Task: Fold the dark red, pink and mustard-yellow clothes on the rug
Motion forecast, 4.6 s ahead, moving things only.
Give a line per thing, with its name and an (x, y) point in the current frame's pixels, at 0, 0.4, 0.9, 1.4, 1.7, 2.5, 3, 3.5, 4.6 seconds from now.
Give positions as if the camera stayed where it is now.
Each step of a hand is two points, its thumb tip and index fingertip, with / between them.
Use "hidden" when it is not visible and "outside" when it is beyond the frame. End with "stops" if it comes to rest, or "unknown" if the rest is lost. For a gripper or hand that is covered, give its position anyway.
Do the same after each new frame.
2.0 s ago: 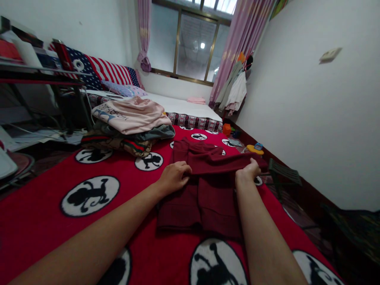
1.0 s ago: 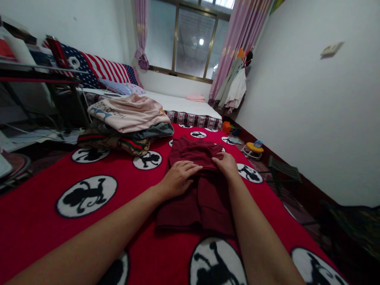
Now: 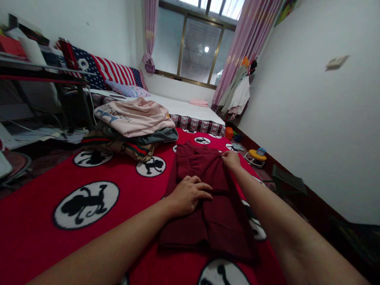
dark red zip top: (208, 198) (205, 204) (204, 203) (206, 191) (205, 190) (202, 190) (203, 191) (204, 195) (211, 162)
left hand: (201, 199)/(214, 201) (201, 200)/(214, 200) (203, 198)/(215, 190) (201, 181)/(196, 169) (199, 180)/(196, 169) (194, 183)/(197, 172) (191, 177)/(192, 171) (169, 212)/(168, 219) (183, 141)/(182, 132)
right hand: (224, 155)/(220, 154) (197, 153)/(198, 149) (195, 153)/(194, 150) (220, 175)/(223, 166) (216, 175)/(220, 168) (217, 199)/(204, 202) (227, 217)/(214, 201) (261, 257)/(245, 251) (251, 160)/(247, 156)

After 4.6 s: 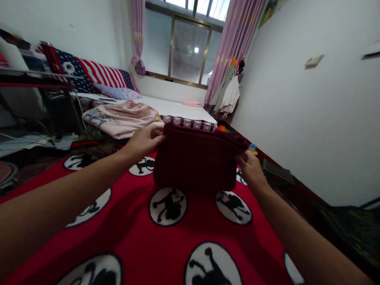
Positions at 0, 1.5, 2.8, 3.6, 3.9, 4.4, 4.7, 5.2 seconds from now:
dark red zip top: (198, 158) (190, 168) (196, 170) (190, 168) (198, 167) (194, 152) (200, 152) (208, 163)
left hand: (170, 140)/(170, 132) (167, 155)/(176, 152) (194, 162)/(197, 154) (171, 166)/(162, 168) (175, 158)/(171, 161) (183, 146)/(185, 148) (180, 145)/(180, 145) (183, 162)/(177, 153)
right hand: (234, 154)/(231, 150) (211, 158)/(210, 152) (202, 151)/(201, 140) (190, 163)/(189, 160) (168, 184)/(179, 156) (196, 149)/(199, 141) (210, 137)/(213, 134) (240, 162)/(250, 159)

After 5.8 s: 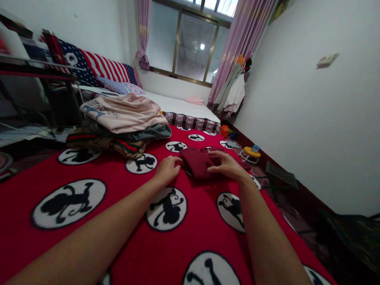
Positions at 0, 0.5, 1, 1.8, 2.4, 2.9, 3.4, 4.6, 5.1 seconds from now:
dark red zip top: (208, 163) (209, 159) (216, 152) (218, 162) (204, 170) (203, 157) (202, 162) stops
left hand: (179, 166)/(182, 164) (185, 166)/(190, 166) (195, 174)/(201, 160) (185, 145)/(186, 148) (184, 162)/(186, 146) (182, 151)/(180, 136) (184, 162)/(176, 147) (195, 154)/(202, 144) (180, 153)/(182, 147)
right hand: (209, 169)/(206, 155) (209, 155)/(210, 151) (221, 149)/(220, 148) (198, 162)/(197, 155) (216, 159)/(227, 154) (225, 158)/(230, 151) (218, 164)/(224, 165) (199, 162)/(204, 159) (208, 159)/(209, 158)

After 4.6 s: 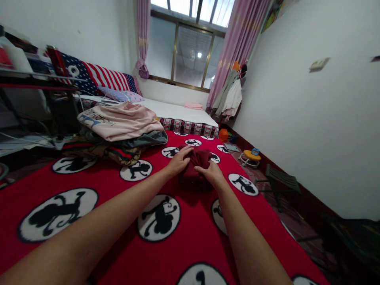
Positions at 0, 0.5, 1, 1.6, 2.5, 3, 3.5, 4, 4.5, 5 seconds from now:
dark red zip top: (197, 165) (199, 165) (216, 138) (207, 145) (207, 146) (209, 145) (208, 145) (211, 148) stops
left hand: (189, 159)/(197, 149) (175, 159)/(178, 152) (177, 166)/(180, 161) (178, 165)/(182, 164) (177, 166)/(181, 165) (179, 165)/(183, 166) (179, 166)/(183, 166) (179, 165)/(183, 165) (177, 165)/(181, 166) (169, 168)/(174, 167)
right hand: (195, 167)/(200, 164) (203, 164)/(205, 164) (225, 139)/(230, 137) (199, 154)/(201, 146) (208, 160)/(216, 152) (206, 151)/(206, 144) (201, 149)/(202, 140) (188, 153)/(191, 146) (182, 165)/(185, 158) (186, 171)/(184, 170)

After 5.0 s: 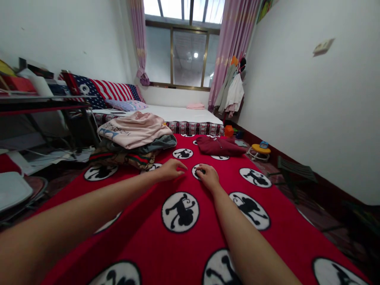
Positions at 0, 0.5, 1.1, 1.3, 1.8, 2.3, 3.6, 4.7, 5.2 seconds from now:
pink printed sweatshirt: (135, 129) (138, 130) (156, 134) (172, 184) (171, 187) (168, 188) (189, 195) (176, 204) (176, 200)
left hand: (182, 168)/(187, 167) (136, 135)/(126, 134) (181, 163)/(177, 167) (205, 226)/(206, 231) (184, 176)/(185, 176) (154, 152)/(159, 150) (160, 174)/(156, 166) (146, 166)/(150, 160) (110, 165)/(111, 153)
right hand: (198, 170)/(196, 169) (198, 170)/(195, 169) (222, 155)/(213, 157) (229, 153)/(214, 157) (206, 161)/(205, 159) (165, 199)/(163, 166) (231, 161)/(225, 143) (181, 213)/(173, 205) (210, 216)/(192, 204)

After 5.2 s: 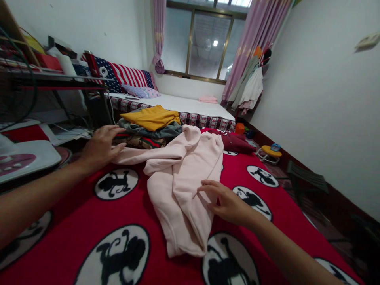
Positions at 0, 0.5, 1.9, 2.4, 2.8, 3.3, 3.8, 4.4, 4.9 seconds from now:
pink printed sweatshirt: (184, 184) (194, 174) (194, 202) (204, 216) (212, 142) (208, 148) (207, 148) (207, 146) (201, 156)
left hand: (128, 144)/(129, 133) (163, 168)/(171, 159) (184, 179)/(184, 155) unknown
right hand: (213, 204)/(198, 190) (235, 174)/(231, 170) (210, 189)/(207, 155) (228, 196)/(212, 174) unknown

